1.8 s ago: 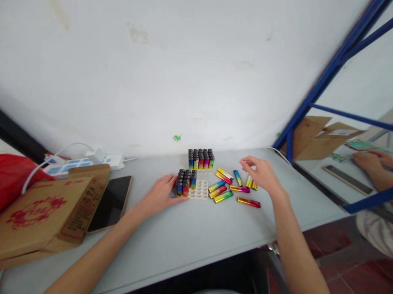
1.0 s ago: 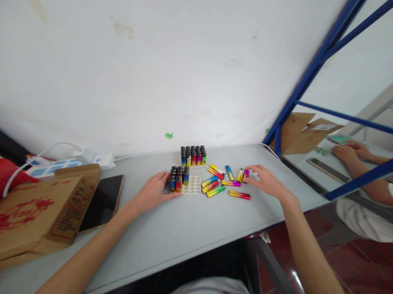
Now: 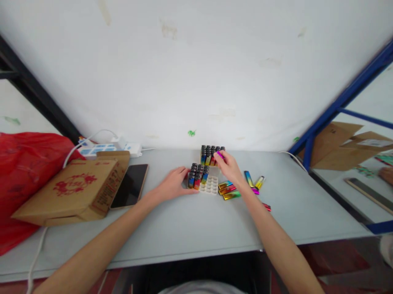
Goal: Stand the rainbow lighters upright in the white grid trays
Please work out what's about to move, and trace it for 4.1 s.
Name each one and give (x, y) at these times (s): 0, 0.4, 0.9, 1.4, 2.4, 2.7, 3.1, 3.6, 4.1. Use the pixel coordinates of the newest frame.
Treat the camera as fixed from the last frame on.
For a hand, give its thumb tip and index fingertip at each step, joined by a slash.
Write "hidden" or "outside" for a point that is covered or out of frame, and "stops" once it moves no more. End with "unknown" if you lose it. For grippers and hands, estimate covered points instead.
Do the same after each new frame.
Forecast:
magenta and gold lighter: (221, 157) (221, 171) (220, 171) (222, 169) (206, 177) stops
right hand: (214, 153)/(216, 162) (211, 165)/(220, 176) (210, 164)/(219, 175) (213, 164)/(220, 174) (203, 177)/(203, 177) (202, 178)/(202, 177) (205, 174)/(204, 171) (243, 160)/(242, 156) (229, 175)/(227, 173)

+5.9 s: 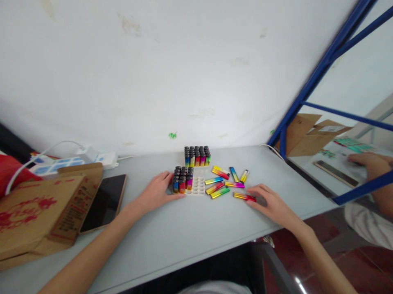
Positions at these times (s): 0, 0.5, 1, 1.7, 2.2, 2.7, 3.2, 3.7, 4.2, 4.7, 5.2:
red and gold lighter: (244, 197) (236, 172) (203, 163) (200, 173) (190, 183) (189, 182) (186, 186) stops
silver and gold lighter: (244, 176) (244, 176) (244, 176) (244, 176) (244, 176) (244, 176) (244, 176) (244, 176) (246, 175) (218, 151) (204, 170)
right hand: (248, 198)/(246, 193) (238, 171)/(237, 170) (197, 159)/(205, 171) (196, 170)/(202, 176) (189, 185)/(198, 188) (188, 185)/(195, 187) (221, 160)/(221, 162) (237, 158)/(238, 156) (241, 169)/(246, 167) (212, 146)/(217, 157) (196, 165)/(205, 176)

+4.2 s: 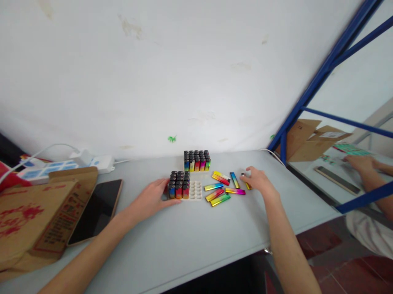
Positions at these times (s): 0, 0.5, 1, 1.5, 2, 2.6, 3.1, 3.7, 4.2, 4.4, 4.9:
silver and gold lighter: (247, 180) (220, 157) (204, 176) (201, 175) (192, 180) stops
right hand: (242, 174)/(246, 172) (213, 152)/(218, 162) (196, 171)/(205, 182) (196, 172)/(201, 180) (190, 179)/(196, 184) (220, 168)/(220, 168) (223, 175)/(222, 175) (231, 162)/(231, 163) (232, 172)/(234, 173) (234, 187)/(237, 186) (240, 187)/(240, 186)

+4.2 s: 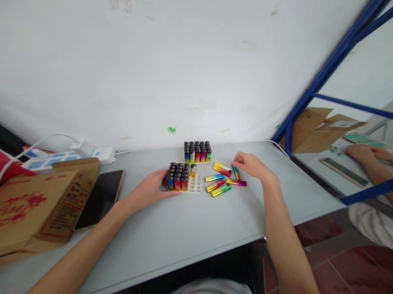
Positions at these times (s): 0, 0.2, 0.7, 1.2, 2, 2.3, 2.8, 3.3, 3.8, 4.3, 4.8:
magenta and gold lighter: (236, 182) (236, 182) (238, 175) (224, 150) (211, 161) (211, 165) (198, 173) (193, 172) (191, 170) stops
blue and gold lighter: (236, 172) (236, 172) (236, 172) (236, 172) (236, 172) (236, 172) (236, 172) (236, 172) (236, 172) (236, 172) (241, 160)
right hand: (233, 164)/(235, 164) (235, 178)/(238, 177) (241, 178)/(241, 178) (225, 147)/(224, 150) (202, 156)/(210, 170) (202, 160)/(209, 172) (195, 169)/(203, 176) (193, 172)/(199, 175) (205, 165)/(218, 172) (235, 161)/(236, 158) (235, 160)/(235, 161)

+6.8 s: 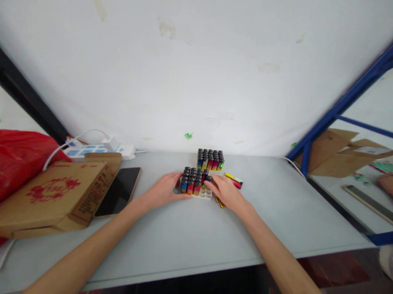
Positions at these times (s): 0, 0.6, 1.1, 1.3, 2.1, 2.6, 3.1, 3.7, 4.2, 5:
silver and gold lighter: (234, 178) (234, 178) (234, 178) (236, 177) (238, 170) (229, 175) (224, 175) (219, 180) (205, 185) (205, 182)
right hand: (203, 181)/(211, 188) (246, 168)/(246, 169) (236, 179)/(237, 181) (236, 179)/(236, 180) (237, 162)/(235, 164) (224, 166)/(228, 184) (220, 167)/(219, 183) (218, 171)/(215, 177) (207, 183)/(208, 185) (230, 181)/(230, 183)

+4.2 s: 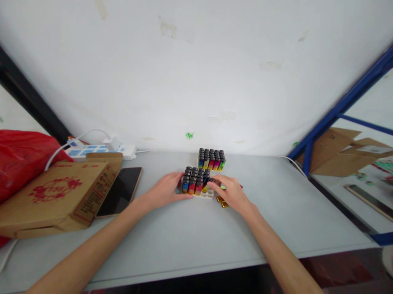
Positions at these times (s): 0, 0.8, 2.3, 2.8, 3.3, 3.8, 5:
blue and gold lighter: (227, 188) (227, 188) (224, 176) (208, 189) (206, 188) stops
red and gold lighter: (234, 182) (234, 182) (234, 182) (234, 182) (234, 182) (233, 181) (234, 172)
right hand: (208, 183)/(209, 185) (231, 180)/(231, 183) (218, 173)/(218, 182) (208, 185)/(217, 194) (205, 193)/(213, 195) (232, 185)/(238, 184) (227, 167)/(230, 179)

